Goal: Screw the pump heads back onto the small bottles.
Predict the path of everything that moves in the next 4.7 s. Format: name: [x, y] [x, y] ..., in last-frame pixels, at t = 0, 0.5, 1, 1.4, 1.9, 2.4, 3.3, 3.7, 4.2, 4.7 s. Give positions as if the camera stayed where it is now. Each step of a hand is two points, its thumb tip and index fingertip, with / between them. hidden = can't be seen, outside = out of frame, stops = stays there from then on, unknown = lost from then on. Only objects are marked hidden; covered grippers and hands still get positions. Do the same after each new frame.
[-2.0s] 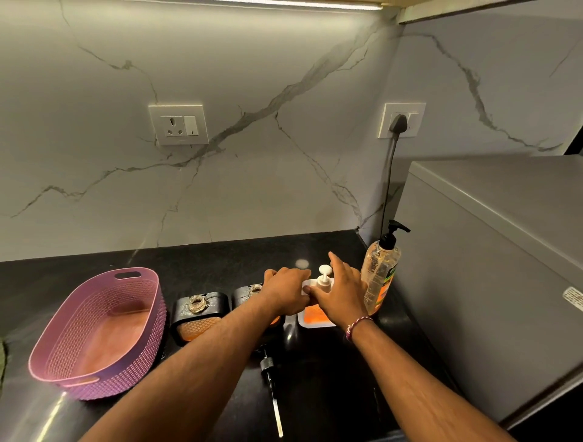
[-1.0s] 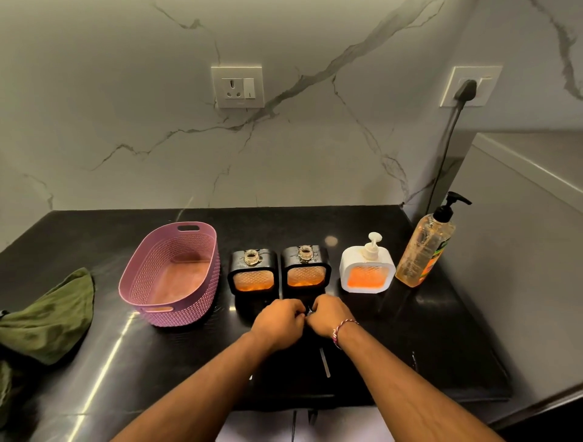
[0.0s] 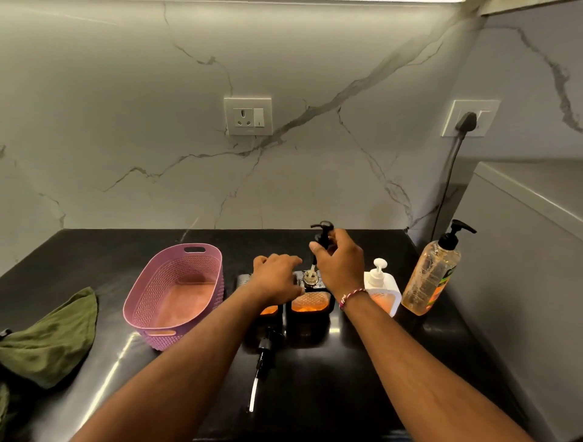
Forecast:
black pump head with tube: [322, 241] [311, 273] stops
black pump head with tube: [264, 348] [264, 348] [264, 348] [264, 348] [264, 348] [264, 348] [264, 348] [264, 348] [253, 341] [257, 233]
left hand: [305, 287]/[303, 259] [306, 290]/[305, 277] [304, 291]/[299, 252] [304, 290]/[299, 252] [302, 290]/[297, 254] [303, 290]/[298, 256] [296, 279]/[293, 248] [258, 323]/[252, 324] [240, 326]/[244, 324] [234, 250]/[237, 236]
right hand: [310, 245]/[318, 240] [309, 281]/[310, 263] [308, 278]/[322, 245] [303, 277]/[318, 243] [303, 275]/[318, 242] [300, 275]/[317, 244] [310, 265]/[318, 259] [261, 325]/[270, 329] [245, 337]/[261, 339] [248, 240]/[254, 234]

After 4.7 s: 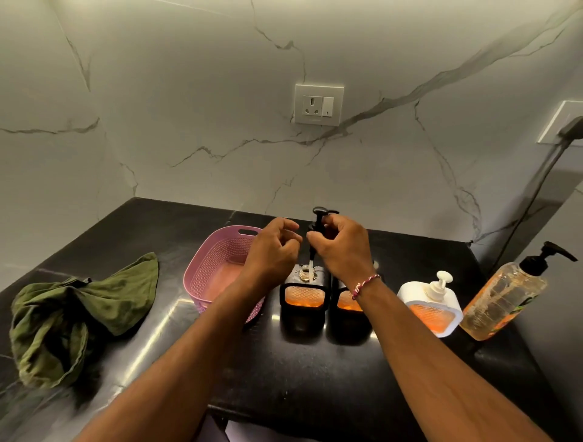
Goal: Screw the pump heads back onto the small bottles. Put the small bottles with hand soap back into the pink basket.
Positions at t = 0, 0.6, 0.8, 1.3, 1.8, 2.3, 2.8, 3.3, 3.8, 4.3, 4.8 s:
black pump head with tube: [318, 226] [312, 249] [311, 251] [308, 265] [307, 266] [308, 266] [307, 265] [307, 264] [307, 262] [307, 270] [298, 225]
small black soap bottle: [305, 290] [304, 292] [304, 291] [302, 292] [300, 293] [300, 294] [299, 293] [299, 293] [301, 293] [304, 291] [294, 255]
left hand: [294, 240]/[298, 226] [305, 286]/[306, 260] [305, 285]/[306, 260] [304, 285]/[306, 263] [303, 283]/[305, 269] [303, 285]/[305, 272] [302, 282]/[303, 274] [300, 283]/[300, 276] [304, 284]/[302, 275] [300, 290]/[301, 264] [286, 250]/[290, 223]
right hand: [309, 232]/[315, 226] [305, 255]/[308, 247] [305, 256]/[309, 247] [298, 273]/[314, 252] [295, 273]/[320, 239] [298, 272]/[317, 237] [300, 272]/[312, 242] [298, 268]/[314, 240] [304, 271]/[311, 242] [316, 289]/[309, 242] [302, 247]/[303, 197]

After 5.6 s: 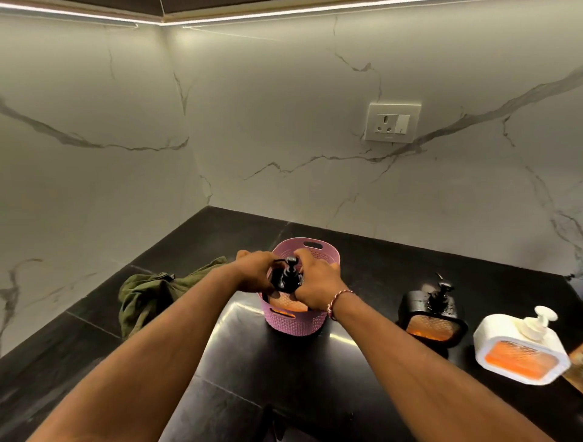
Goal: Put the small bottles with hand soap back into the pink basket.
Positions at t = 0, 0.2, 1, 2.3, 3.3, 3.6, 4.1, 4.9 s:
black pump head with tube: [439, 297] [439, 297] [439, 297] [439, 291] [300, 245] [296, 261] [293, 268] [293, 268]
black pump head with tube: [290, 272] [289, 280] [289, 286] stops
small black soap bottle: [431, 320] [431, 320] [431, 320] [438, 315] [300, 267] [297, 277] stops
left hand: [279, 293]/[285, 268] [278, 301]/[286, 277] [346, 251]/[348, 212] [417, 309]/[420, 283] [281, 265]/[294, 245] [274, 278]/[288, 263] [289, 261]/[300, 246] [470, 261]/[486, 218]
right hand: [292, 292]/[292, 256] [291, 301]/[291, 264] [334, 248]/[342, 210] [451, 321]/[447, 296] [310, 277]/[311, 262] [306, 288]/[309, 277] [313, 282]/[314, 262] [464, 267]/[474, 228]

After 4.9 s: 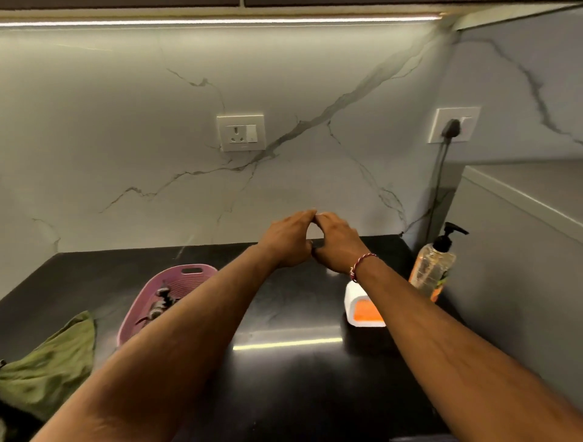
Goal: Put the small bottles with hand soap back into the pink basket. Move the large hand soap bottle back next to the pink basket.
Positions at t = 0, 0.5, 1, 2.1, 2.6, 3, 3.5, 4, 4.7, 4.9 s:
small white soap dispenser: [366, 305] [366, 305] [371, 301] [189, 251] [176, 281] [178, 289] [184, 289] stops
left hand: [316, 244]/[320, 206] [364, 295]/[358, 245] [360, 302]/[358, 282] [174, 252]/[179, 232] [155, 290]/[163, 275] [156, 299]/[160, 288] [178, 249]/[185, 228] [304, 208]/[307, 181] [428, 230]/[420, 199] [453, 267]/[424, 228]
right hand: [313, 251]/[314, 216] [370, 294]/[376, 244] [380, 298]/[375, 276] [196, 247]/[200, 230] [184, 286]/[184, 268] [185, 295]/[184, 280] [200, 271]/[200, 244] [306, 216]/[312, 182] [458, 220]/[471, 190] [470, 244]/[473, 218]

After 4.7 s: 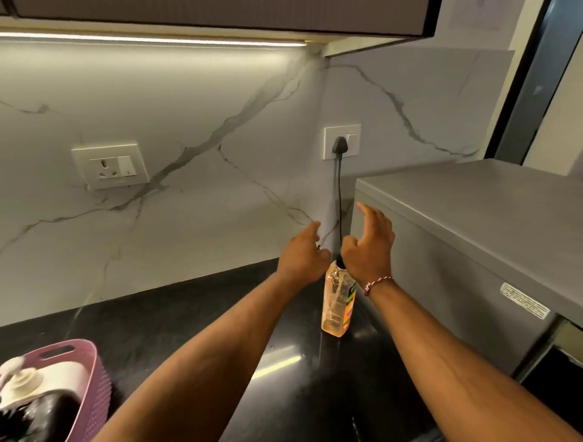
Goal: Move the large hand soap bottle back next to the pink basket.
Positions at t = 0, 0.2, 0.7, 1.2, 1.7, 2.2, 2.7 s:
large clear hand soap bottle: [339, 299] [339, 300] [331, 298] [231, 287] [130, 328] [118, 352] [107, 355]
left hand: [328, 250]/[318, 220] [356, 283]/[328, 246] [338, 296]/[318, 264] [224, 291]/[218, 257] [113, 336]/[117, 299] [105, 353]/[118, 315] [102, 353]/[66, 304]
right hand: [352, 238]/[359, 207] [368, 257]/[368, 231] [341, 290]/[339, 263] [235, 280]/[238, 256] [129, 319]/[135, 297] [114, 339]/[122, 311] [115, 352]/[124, 305]

